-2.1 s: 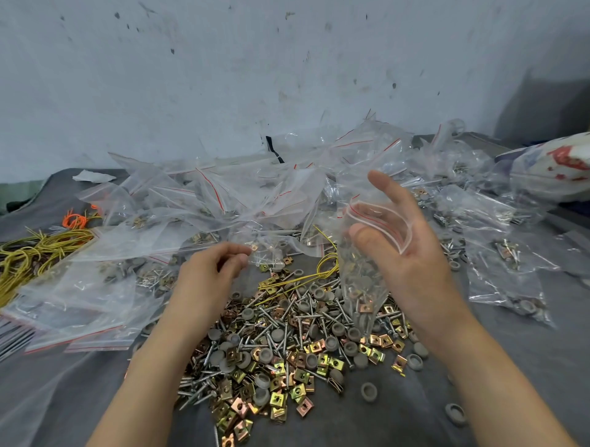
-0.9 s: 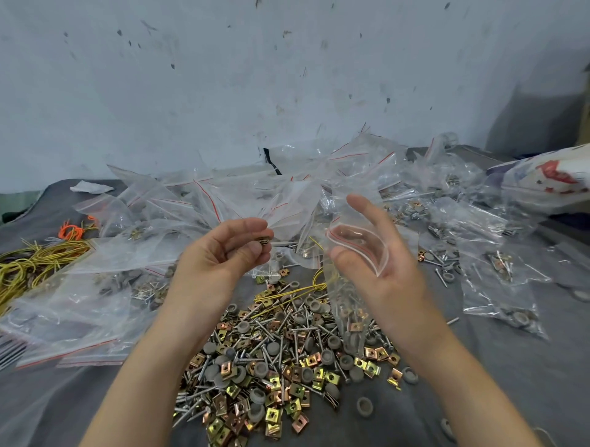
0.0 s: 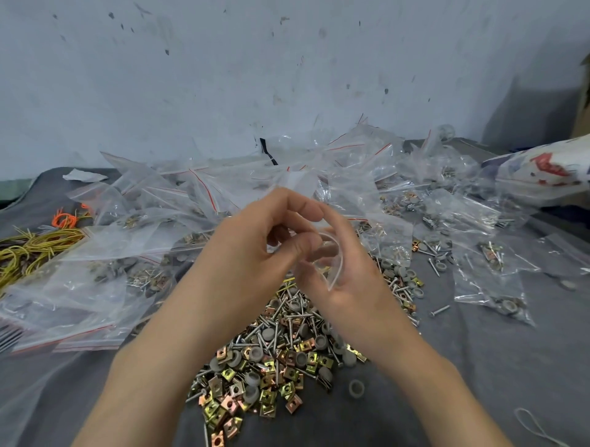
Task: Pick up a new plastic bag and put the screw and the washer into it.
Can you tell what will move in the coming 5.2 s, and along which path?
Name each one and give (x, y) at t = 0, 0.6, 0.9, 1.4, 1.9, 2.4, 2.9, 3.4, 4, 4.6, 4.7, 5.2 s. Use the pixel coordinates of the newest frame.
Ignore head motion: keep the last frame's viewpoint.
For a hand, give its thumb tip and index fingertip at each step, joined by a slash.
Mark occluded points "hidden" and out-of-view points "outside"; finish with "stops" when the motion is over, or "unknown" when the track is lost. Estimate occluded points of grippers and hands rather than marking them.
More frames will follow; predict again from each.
clear zip bag with hardware: (318, 265) (339, 280) (354, 274) (379, 260) (396, 258) (392, 258) (389, 258) (370, 263) (327, 275) (309, 284) stops
brass clip nut: (386, 363) (386, 363) (386, 363) (386, 363) (386, 363) (386, 363) (382, 360) (295, 247) (267, 196) (300, 207) (303, 212) hidden
left hand: (319, 241)/(323, 222) (293, 198)/(303, 190) (292, 241)/(294, 220) (348, 308)/(351, 294) (378, 356)/(365, 328) (388, 348)/(388, 334) (388, 351)/(387, 341) (300, 251)/(290, 254) (266, 196)/(274, 193) (304, 213)/(318, 200) (309, 216)/(322, 203) (262, 194)/(271, 180)
right hand: (292, 268)/(304, 202) (318, 244)/(337, 190) (336, 238)/(352, 186) (369, 223)/(388, 177) (383, 216)/(405, 171) (378, 216)/(400, 172) (376, 215)/(397, 171) (351, 222)/(374, 174) (314, 239)/(323, 182) (284, 255)/(299, 193) (285, 253)/(300, 194) (289, 252)/(306, 194)

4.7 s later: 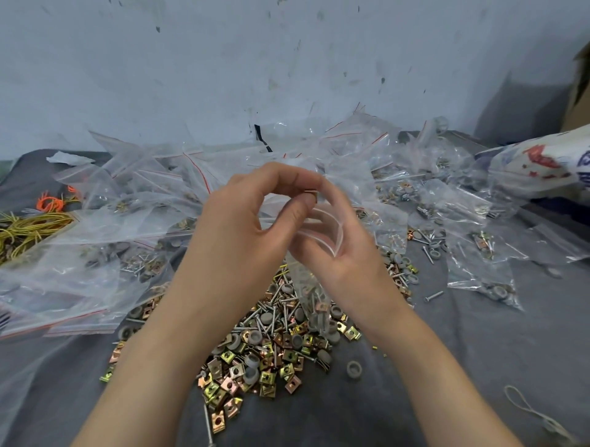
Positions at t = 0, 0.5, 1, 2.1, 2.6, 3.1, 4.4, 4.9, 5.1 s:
clear zip bag with hardware: (309, 269) (312, 271) (342, 254) (372, 254) (380, 255) (380, 257) (348, 281) (343, 271) (332, 266)
left hand: (314, 198)/(329, 183) (267, 173)/(276, 159) (285, 236)/(293, 227) (313, 337)/(322, 314) (310, 325)/(307, 321) (282, 265)/(295, 254) (304, 194)/(317, 182) (324, 241)/(329, 228) (320, 231)/(318, 208)
right hand: (287, 236)/(303, 177) (291, 235)/(308, 176) (329, 219)/(347, 165) (361, 214)/(382, 162) (370, 213)/(390, 161) (367, 215)/(389, 162) (330, 237)/(344, 178) (343, 219)/(344, 179) (331, 214)/(342, 179)

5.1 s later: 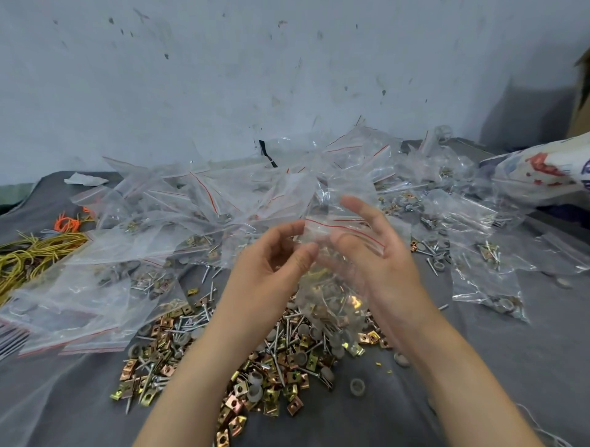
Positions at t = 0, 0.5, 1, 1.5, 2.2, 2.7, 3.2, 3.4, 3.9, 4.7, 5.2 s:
clear zip bag with hardware: (330, 284) (316, 277) (303, 287) (300, 290) (291, 301) stops
left hand: (317, 251)/(316, 227) (289, 240)/(304, 247) (289, 247)/(294, 253) (284, 250)/(289, 256) (286, 259)/(291, 253) (286, 259)/(291, 254) (283, 260)/(287, 259) (292, 263)/(294, 257) (289, 261)/(291, 262) (292, 263)/(293, 259) (295, 263)/(294, 263)
right hand: (328, 234)/(339, 199) (329, 226)/(327, 192) (290, 248)/(282, 221) (292, 249)/(286, 242) (296, 252)/(291, 250) (298, 259)/(291, 251) (300, 262)/(297, 251) (302, 263)/(299, 255) (302, 262)/(300, 253) (312, 261)/(307, 253) (314, 260)/(308, 254)

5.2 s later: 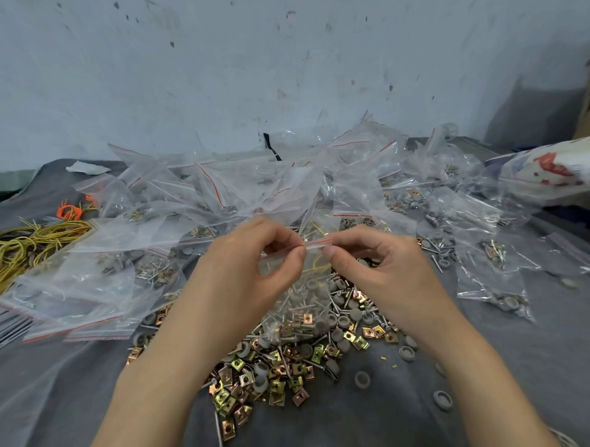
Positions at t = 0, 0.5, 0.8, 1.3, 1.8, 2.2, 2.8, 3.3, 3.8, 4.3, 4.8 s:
clear zip bag with hardware: (301, 295) (302, 297) (304, 298) (305, 300) (303, 299) (312, 294) (315, 287) (334, 266) (317, 264) (314, 277) (137, 190)
left hand: (306, 254)/(304, 255) (310, 253)/(310, 252) (321, 255)/(319, 251) (325, 255)/(324, 251) (316, 253)/(315, 252) (323, 252)/(318, 251) (317, 243)/(315, 244) (298, 240)/(301, 241) (277, 229)/(278, 229) (308, 224)/(309, 230) (76, 179)/(87, 182)
right hand: (324, 252)/(318, 246) (319, 259)/(312, 254) (317, 261)/(315, 258) (318, 264)/(315, 259) (317, 254)/(312, 253) (322, 245)/(317, 250) (321, 225)/(320, 233) (364, 209)/(363, 221) (353, 213)/(348, 221) (354, 202)/(322, 209) (352, 212)/(353, 195)

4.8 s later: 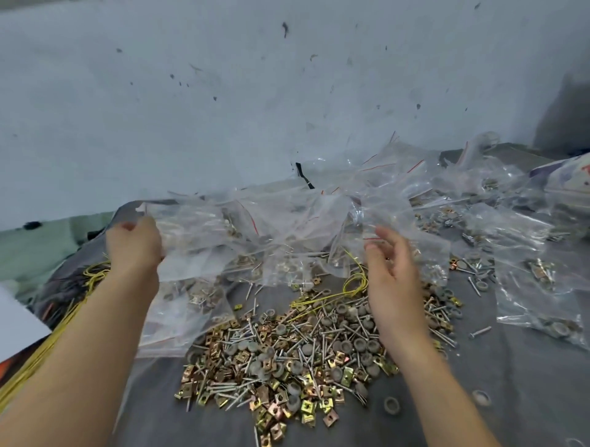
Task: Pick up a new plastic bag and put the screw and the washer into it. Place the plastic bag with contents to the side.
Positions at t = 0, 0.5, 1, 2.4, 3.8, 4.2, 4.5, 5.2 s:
clear zip bag with hardware: (189, 230) (198, 284) stops
clear zip bag with red strip: hidden (326, 221) (332, 219) (334, 271) (302, 267) (316, 258) (328, 264) (332, 294)
left hand: (145, 225)/(153, 227) (297, 256)/(295, 249) (327, 235)/(326, 237) (288, 280)/(299, 287) (323, 288)/(318, 294) (296, 279)/(313, 282) (313, 278)/(316, 268) (350, 300)/(346, 296)
right hand: (371, 240)/(372, 224) (391, 249)/(386, 234) (403, 252)/(398, 238) (377, 292)/(371, 272) (321, 270)/(311, 277) (328, 271)/(335, 285) (305, 292)/(317, 302) (321, 324)/(317, 266)

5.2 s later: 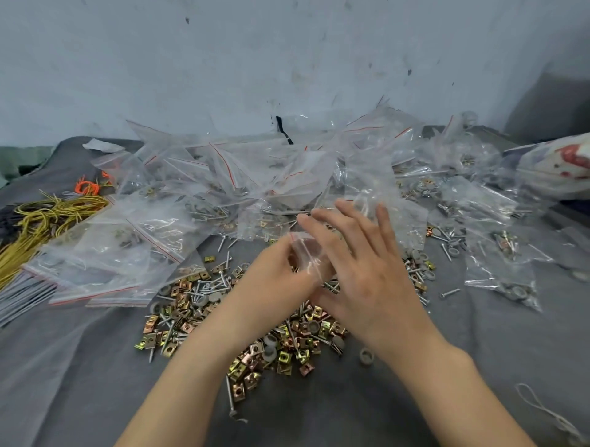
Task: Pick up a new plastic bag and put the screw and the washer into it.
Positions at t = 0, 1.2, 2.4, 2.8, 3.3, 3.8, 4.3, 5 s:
clear zip bag with red strip: (318, 247) (339, 256) (352, 247) (352, 242) (375, 232) (382, 229) (366, 239) (351, 244)
left hand: (342, 252)/(336, 249) (350, 262)/(349, 238) (314, 218)/(321, 217) (336, 219)/(343, 197) (315, 258)/(321, 237) (324, 265)/(332, 253) (307, 247)/(319, 248) (327, 214)/(333, 220)
right hand: (305, 277)/(308, 215) (333, 271)/(328, 229) (328, 259)/(351, 219) (325, 253)/(351, 215) (349, 241)/(376, 204) (359, 235)/(386, 199) (342, 251)/(365, 210) (329, 258)/(347, 214)

